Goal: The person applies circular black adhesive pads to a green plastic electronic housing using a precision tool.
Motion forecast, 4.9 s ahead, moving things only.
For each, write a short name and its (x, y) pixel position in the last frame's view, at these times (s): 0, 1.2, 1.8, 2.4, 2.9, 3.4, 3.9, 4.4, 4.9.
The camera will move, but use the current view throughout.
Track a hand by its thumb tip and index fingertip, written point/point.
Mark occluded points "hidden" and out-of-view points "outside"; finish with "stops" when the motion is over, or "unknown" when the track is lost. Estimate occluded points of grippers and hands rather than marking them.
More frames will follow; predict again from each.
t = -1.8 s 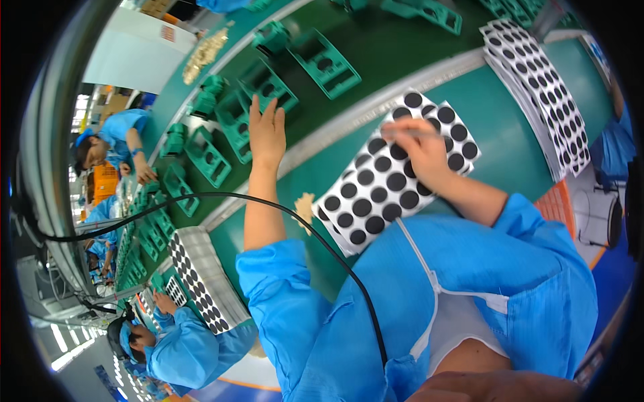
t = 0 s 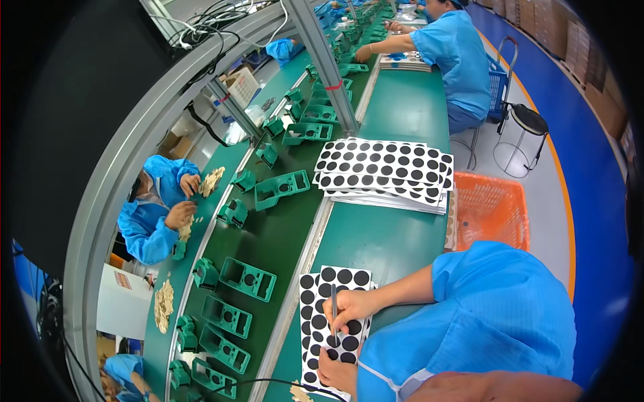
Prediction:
metal tweezers: (334, 312) (333, 290) (330, 281) (320, 310) (319, 318) stops
green plastic housing: (224, 349) (224, 343) (298, 355) stops
sheet of black round pads: (339, 324) (329, 335) stops
black round adhesive pad: hidden (312, 322) (309, 320) (305, 350) stops
left hand: (345, 347)/(325, 341) (249, 349)/(236, 358) (356, 360)/(324, 362) (335, 358)/(297, 359) (334, 360)/(301, 358) (332, 359)/(300, 357) (333, 360)/(314, 357) stops
right hand: (334, 326)/(336, 322) (327, 302)/(327, 300) (324, 288)/(323, 286) (314, 323)/(312, 321) (313, 331)/(313, 330) stops

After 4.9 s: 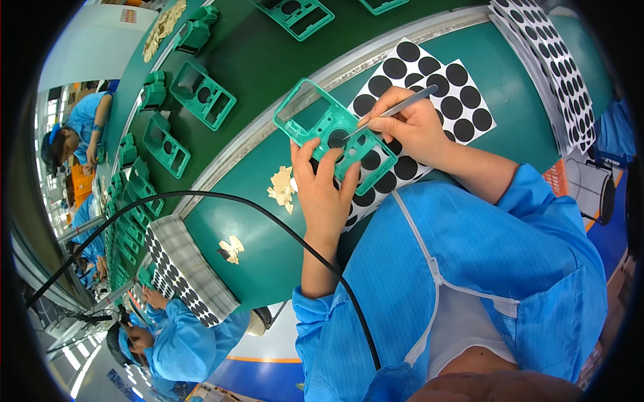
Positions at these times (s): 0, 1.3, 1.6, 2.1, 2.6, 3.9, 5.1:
metal tweezers: (394, 110) (393, 110) (392, 110) (389, 111) (390, 114) (388, 115) (394, 134)
left hand: (356, 167)/(340, 153) (355, 167)/(342, 151) (356, 167)/(343, 152) (357, 167)/(346, 150) (356, 166)/(349, 145) (360, 169)/(348, 139) (359, 167)/(346, 138)
right hand: (370, 121)/(371, 120) (366, 122)/(366, 121) (367, 121)/(367, 121) (368, 123)/(367, 120) (369, 124)/(367, 122) (365, 126)/(365, 123) (366, 137)/(365, 132)

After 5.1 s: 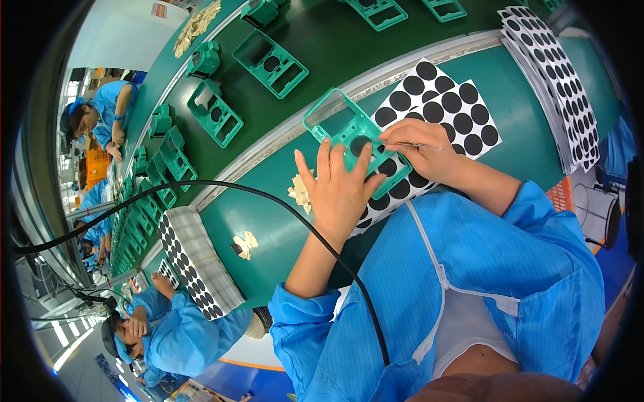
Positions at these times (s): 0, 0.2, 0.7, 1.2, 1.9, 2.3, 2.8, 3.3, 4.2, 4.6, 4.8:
metal tweezers: (415, 146) (410, 149) (405, 155) (402, 161) (440, 109) (461, 80) (448, 105) (447, 107) (441, 63) (423, 66) (423, 65)
green plastic housing: (357, 143) (357, 144) (353, 139) (346, 146) (357, 36) (332, 29) stops
sheet of black round pads: (425, 159) (425, 159) (425, 159) (425, 159) (425, 159) (425, 159) (406, 155) (403, 156) (384, 166) (393, 165) (393, 165)
black round adhesive pad: (360, 146) (360, 147) (359, 143) (359, 151) (357, 32) (354, 17) (354, 17) (354, 17) hidden hidden hidden
black round adhesive pad: hidden hidden hidden hidden hidden hidden hidden hidden (403, 74) (388, 77) (387, 82)
left hand: (379, 176)/(369, 147) (379, 177)/(368, 149) (375, 173)/(354, 141) (364, 177)/(328, 146) (366, 176)/(349, 153) (347, 173)/(334, 152) (419, 161)/(405, 129) (421, 158)/(407, 125) (424, 147)/(383, 116) (383, 129)/(346, 110) (272, 128)/(234, 128)
right hand: (388, 147)/(388, 142) (386, 150)/(386, 144) (390, 149)/(384, 149) (384, 146)/(379, 135) (376, 30)/(384, 28) (426, 69)/(412, 68) (426, 110)/(426, 109) (426, 112)/(427, 111) (445, 61)/(441, 63) (425, 62)/(418, 62) (423, 64)/(417, 65)

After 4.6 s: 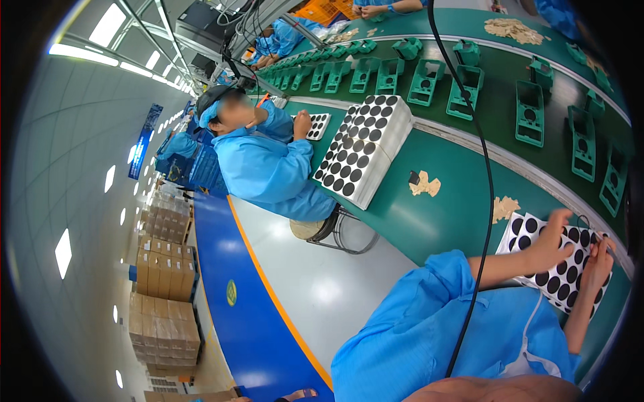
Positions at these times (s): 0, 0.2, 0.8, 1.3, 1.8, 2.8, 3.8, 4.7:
metal tweezers: (601, 242) (602, 242) (599, 244) (601, 245) (594, 250) (568, 256) stops
green plastic housing: (465, 92) (465, 92) (468, 91) (532, 165) (558, 229) (555, 229) stops
black round adhesive pad: (584, 222) (581, 224) (579, 226) (574, 225) (566, 221) (542, 232) stops
left hand: (566, 245)/(565, 211) (527, 161)/(513, 130) (478, 118)/(452, 98) (530, 211)/(514, 165) (528, 259)/(530, 218) (525, 249)/(533, 222) (522, 248)/(530, 238) (522, 249)/(531, 241)
right hand: (603, 242)/(601, 237) (602, 241)/(600, 237) (600, 241)/(598, 240) (597, 240)/(595, 241) (591, 241)/(590, 240) (560, 248)/(558, 245) stops

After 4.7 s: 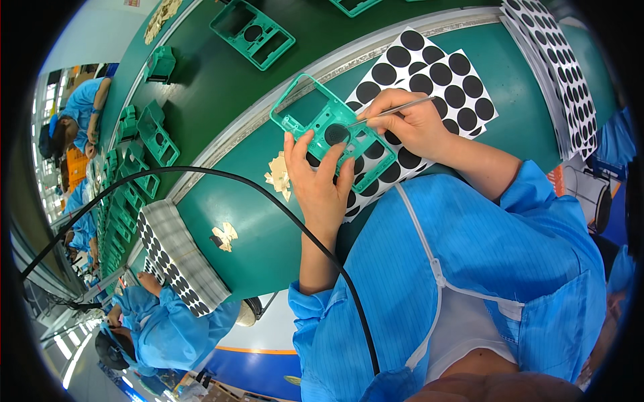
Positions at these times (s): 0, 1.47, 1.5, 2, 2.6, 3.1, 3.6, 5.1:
metal tweezers: (394, 110) (400, 122) (399, 123) (404, 131) (400, 134) (401, 149) (405, 156) (430, 98)
green plastic housing: (333, 133) (331, 135) (330, 136) (329, 138) (328, 137) (328, 140) (326, 137) (216, 57)
sheet of black round pads: (413, 137) (413, 137) (413, 137) (413, 137) (413, 137) (413, 137) (413, 137) (378, 142)
black round adhesive pad: (337, 135) (336, 137) (335, 138) (335, 139) (334, 137) (337, 139) (332, 137) (218, 58)
left hand: (346, 162)/(343, 147) (350, 161)/(347, 139) (351, 161)/(347, 138) (351, 162)/(346, 138) (352, 162)/(347, 138) (352, 160)/(339, 132) (340, 154)/(307, 131) (380, 181)/(365, 159)
right hand: (372, 119)/(365, 121) (370, 128)/(369, 124) (370, 129)/(369, 126) (374, 133)/(372, 130) (371, 136)/(367, 131) (370, 141)/(370, 140) (375, 146)/(372, 145) (411, 103)/(406, 98)

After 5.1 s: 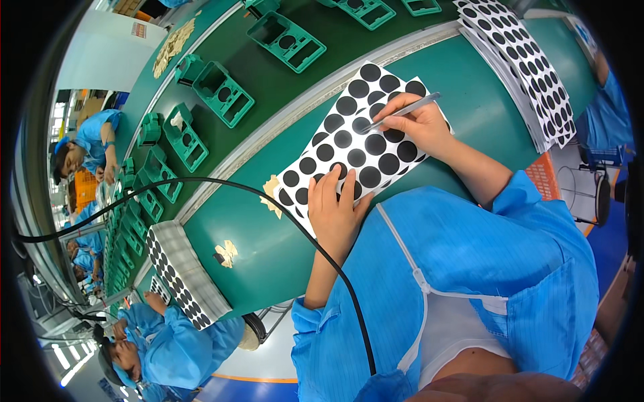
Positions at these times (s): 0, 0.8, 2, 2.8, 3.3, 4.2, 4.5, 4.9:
metal tweezers: (402, 112) (386, 156) (369, 108) (368, 95) (364, 117) (358, 133) (359, 133) (363, 129)
green plastic housing: (161, 176) (161, 176) (161, 176) (250, 162) (292, 161) (291, 155) stops
black round adhesive pad: hidden (350, 185) (326, 144) (325, 125) (318, 145) (311, 158) stops
left hand: (368, 193)/(352, 173) (364, 210)/(353, 188) (229, 180)/(204, 183) (306, 189)/(260, 175) (334, 185)/(292, 164) (333, 186)/(295, 161) unknown
right hand: (386, 119)/(381, 114) (369, 170)/(370, 167) (357, 114)/(360, 114) (360, 95)/(362, 97) (348, 125)/(349, 123) (344, 138)/(340, 140) stops

